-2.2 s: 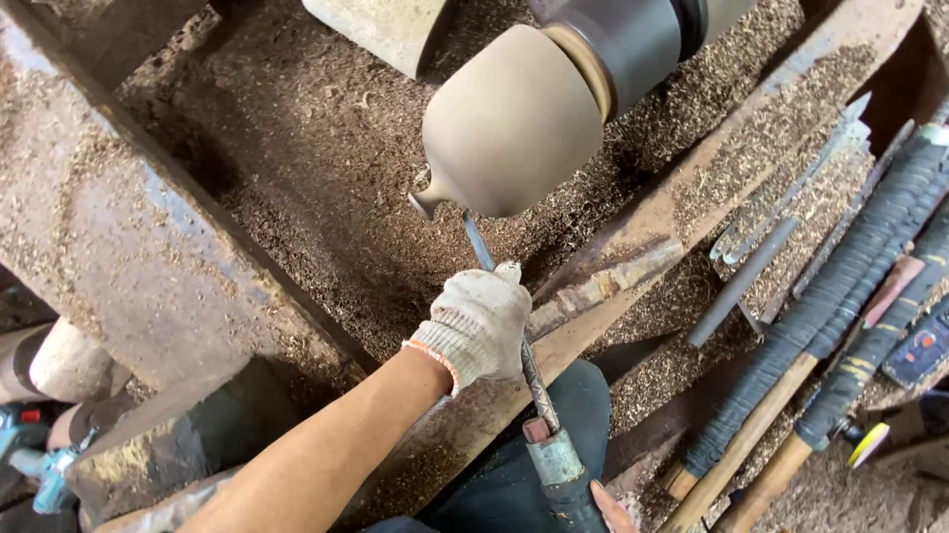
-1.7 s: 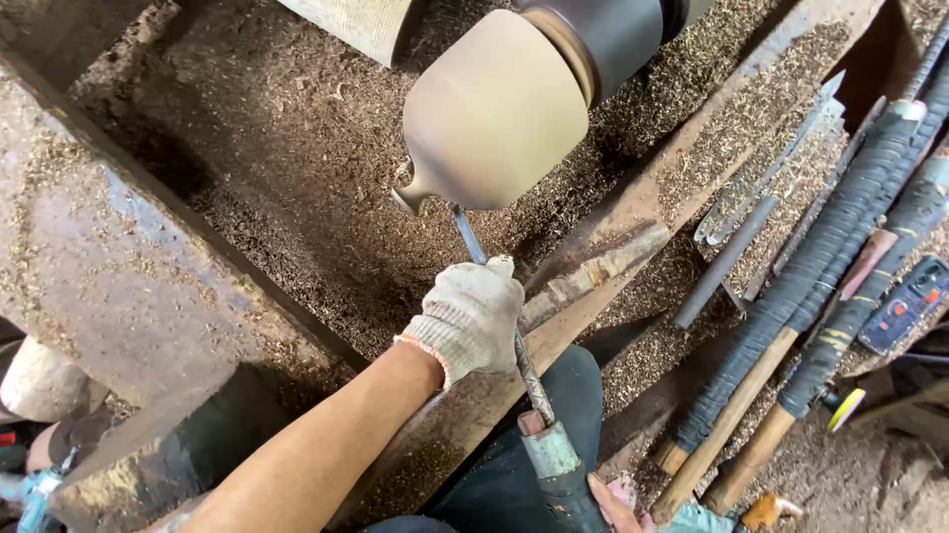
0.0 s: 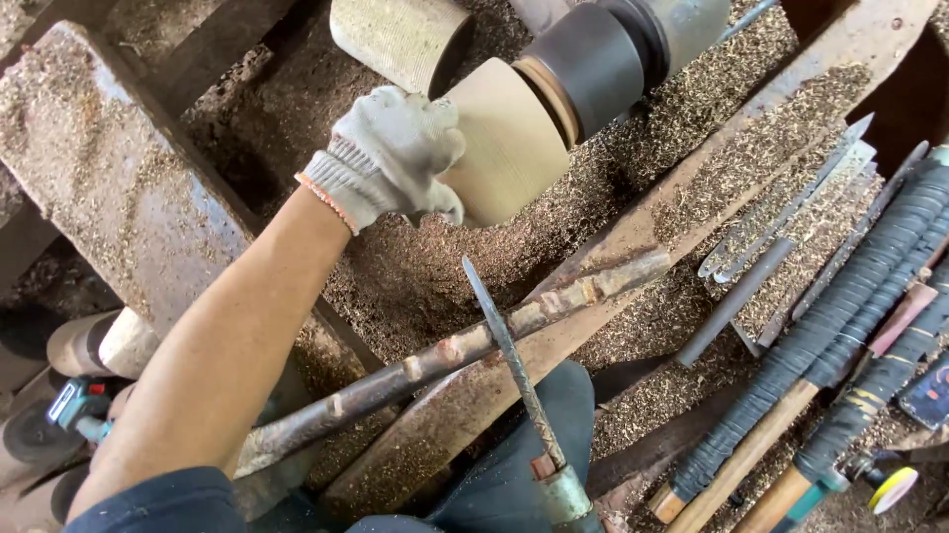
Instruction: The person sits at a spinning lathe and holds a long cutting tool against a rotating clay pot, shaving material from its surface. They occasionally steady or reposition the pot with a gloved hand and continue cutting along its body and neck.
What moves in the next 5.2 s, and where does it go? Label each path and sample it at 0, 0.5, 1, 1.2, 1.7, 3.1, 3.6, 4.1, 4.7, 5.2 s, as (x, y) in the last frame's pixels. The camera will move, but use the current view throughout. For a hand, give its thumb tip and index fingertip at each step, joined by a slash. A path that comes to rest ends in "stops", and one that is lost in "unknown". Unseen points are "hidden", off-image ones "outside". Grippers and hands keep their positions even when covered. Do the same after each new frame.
long cutting tool with black wrapped handle: hidden hidden (577, 500) (560, 469) (571, 465) hidden (705, 441) (662, 456) (594, 363) (591, 369)
notched tool rest bar with holes: (408, 373) (408, 373) (408, 373) (408, 373) (408, 373) (326, 327) (335, 367) stops
left hand: (458, 224)/(412, 168) (419, 173)/(389, 152) (481, 352)/(500, 288) (487, 349)/(494, 311) (495, 347)/(490, 318) (303, 341)/(283, 348) (428, 283)/(370, 187) (471, 221)/(422, 133) (509, 281)/(516, 251) (513, 283)/(513, 253)

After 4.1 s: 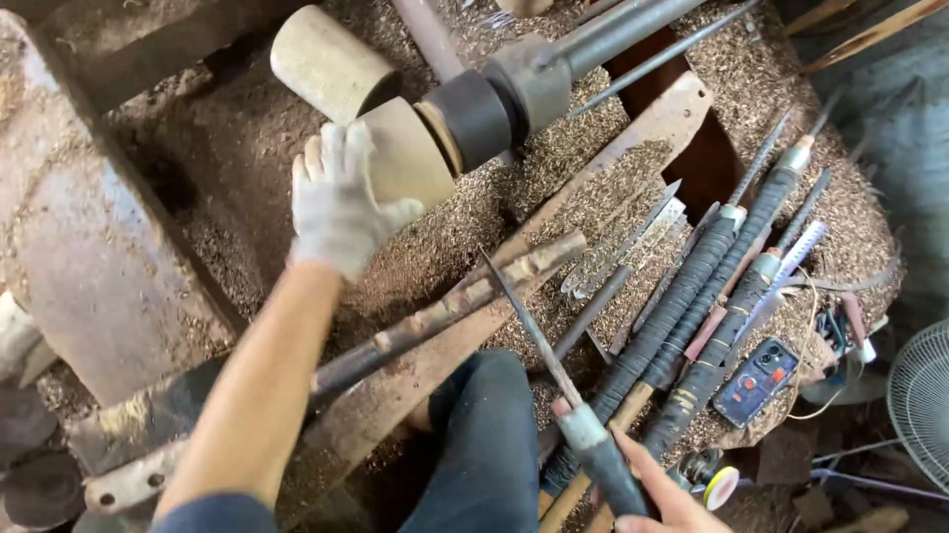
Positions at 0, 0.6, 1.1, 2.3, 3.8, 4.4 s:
long cutting tool with black wrapped handle: (578, 419) (529, 332) (527, 338) (502, 349) (542, 325) (526, 339)
left hand: (425, 218)/(383, 144) (454, 274)/(458, 249) (458, 275)/(455, 251) (464, 270)/(474, 245) (460, 263)/(462, 236) (461, 254)/(469, 235)
right hand: (615, 524)/(607, 433) (586, 417)/(551, 324) (580, 429)/(549, 339) (515, 449)/(526, 360) (606, 425)/(574, 355) (569, 450)/(547, 382)

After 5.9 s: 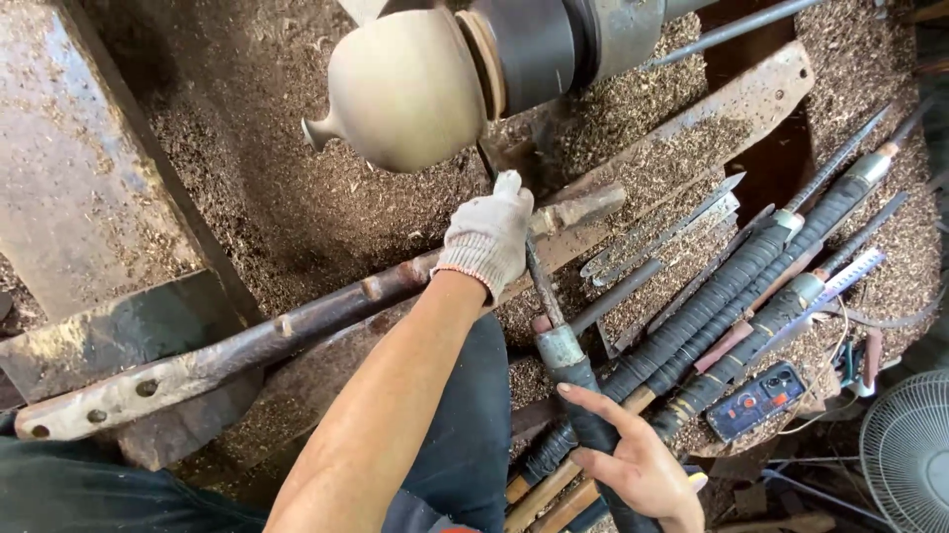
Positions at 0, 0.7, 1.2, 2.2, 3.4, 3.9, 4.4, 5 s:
long cutting tool with black wrapped handle: (556, 341) (555, 336) (577, 328) (571, 337) (603, 319) (591, 331) (564, 343) (574, 334)
left hand: (504, 235)/(513, 208) (500, 251)/(511, 218) (501, 249)/(508, 221) (511, 254)/(513, 222) (519, 249)/(510, 229) (523, 256)/(514, 229) (516, 260)/(516, 232) (514, 256)/(513, 228)
right hand: (577, 463)/(563, 393) (583, 453)/(561, 377) (625, 439)/(595, 375) (606, 453)/(586, 386) (663, 424)/(623, 359) (639, 439)/(606, 376) (588, 462)/(580, 399) (608, 444)/(587, 380)

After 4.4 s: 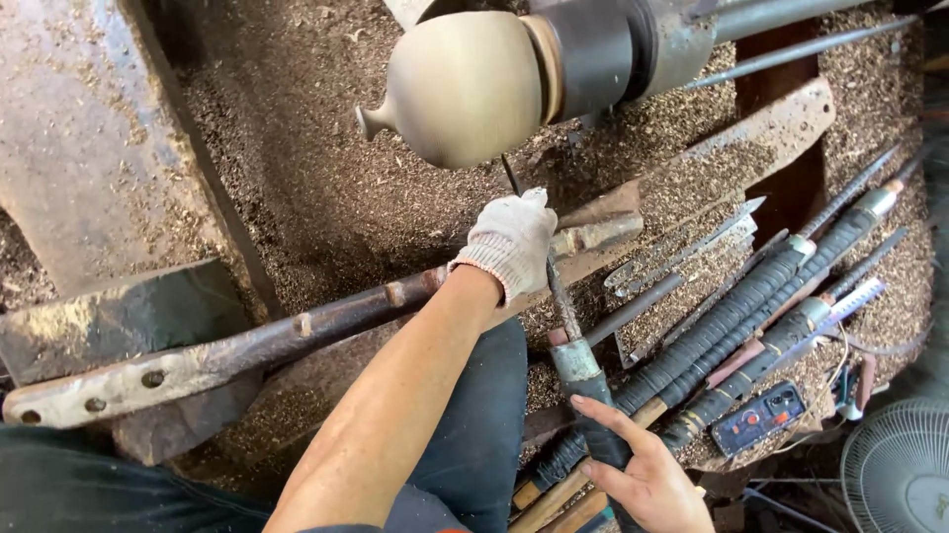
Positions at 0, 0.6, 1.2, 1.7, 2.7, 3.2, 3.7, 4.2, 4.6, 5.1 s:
long cutting tool with black wrapped handle: (572, 354) (584, 346) (605, 339) (576, 352) (608, 339) (594, 344) (578, 351) (597, 331) (608, 337) (591, 348)
left hand: (532, 268)/(534, 240) (532, 264)/(532, 236) (537, 264)/(527, 243) (536, 265)/(537, 238) (527, 252)/(526, 213) (528, 251)/(535, 215) (524, 254)/(538, 215) (520, 245)/(519, 210) (522, 253)/(520, 225) (524, 258)/(530, 222)
right hand: (586, 473)/(582, 410) (609, 458)/(591, 393) (652, 452)/(620, 382) (592, 467)/(576, 400) (662, 458)/(634, 347) (630, 467)/(604, 383) (595, 469)/(582, 396) (642, 449)/(604, 370) (661, 455)/(625, 380) (625, 468)/(600, 396)

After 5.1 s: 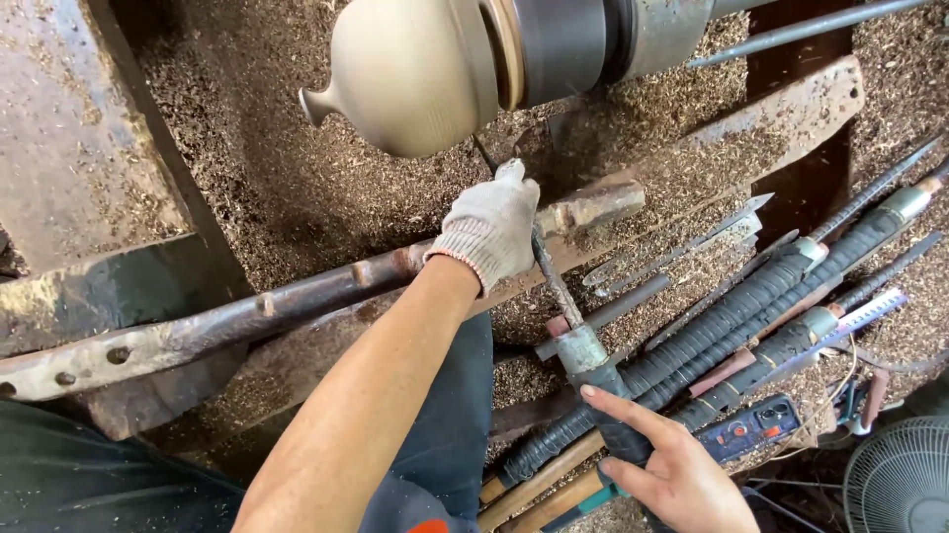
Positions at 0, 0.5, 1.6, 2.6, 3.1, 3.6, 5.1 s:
long cutting tool with black wrapped handle: (578, 342) (563, 347) (573, 335) (556, 342) (609, 382) (615, 397) (582, 343)
left hand: (513, 245)/(522, 207) (509, 250)/(526, 205) (513, 239)/(513, 215) (513, 252)/(522, 213) (490, 121)/(483, 6) (503, 206)/(495, 114) (519, 246)/(521, 215)
right hand: (607, 467)/(585, 392) (575, 466)/(567, 396) (593, 458)/(578, 379) (563, 459)/(560, 389) (641, 500)/(656, 412) (644, 517)/(659, 419) (617, 482)/(605, 390)

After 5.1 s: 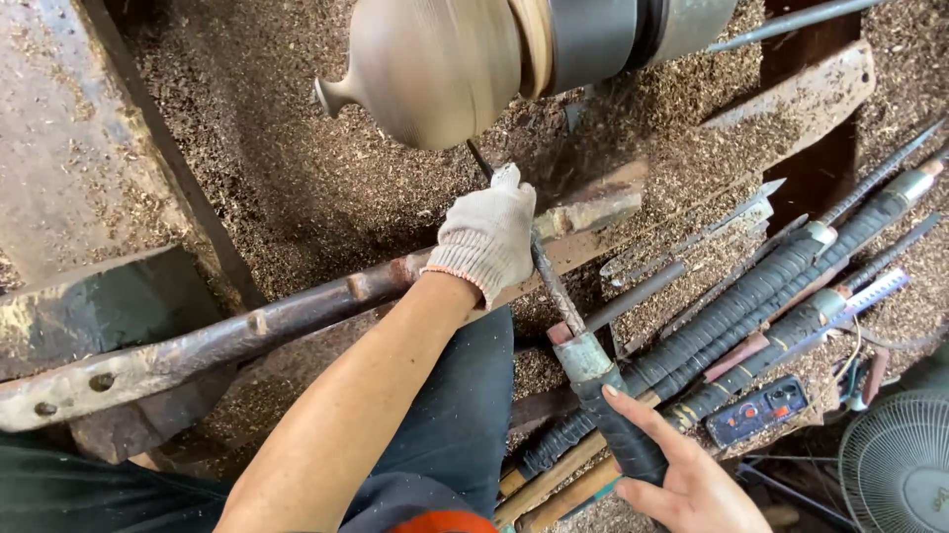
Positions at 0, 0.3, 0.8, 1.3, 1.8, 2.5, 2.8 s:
long cutting tool with black wrapped handle: (580, 349) (567, 353) (550, 359) (575, 348) (621, 332) (581, 346) (562, 356)
right hand: (616, 491)/(604, 396) (596, 495)/(588, 405) (562, 500)/(567, 411) (616, 486)/(605, 406) (692, 453)/(659, 373) (615, 487)/(605, 402) (574, 489)/(575, 404)

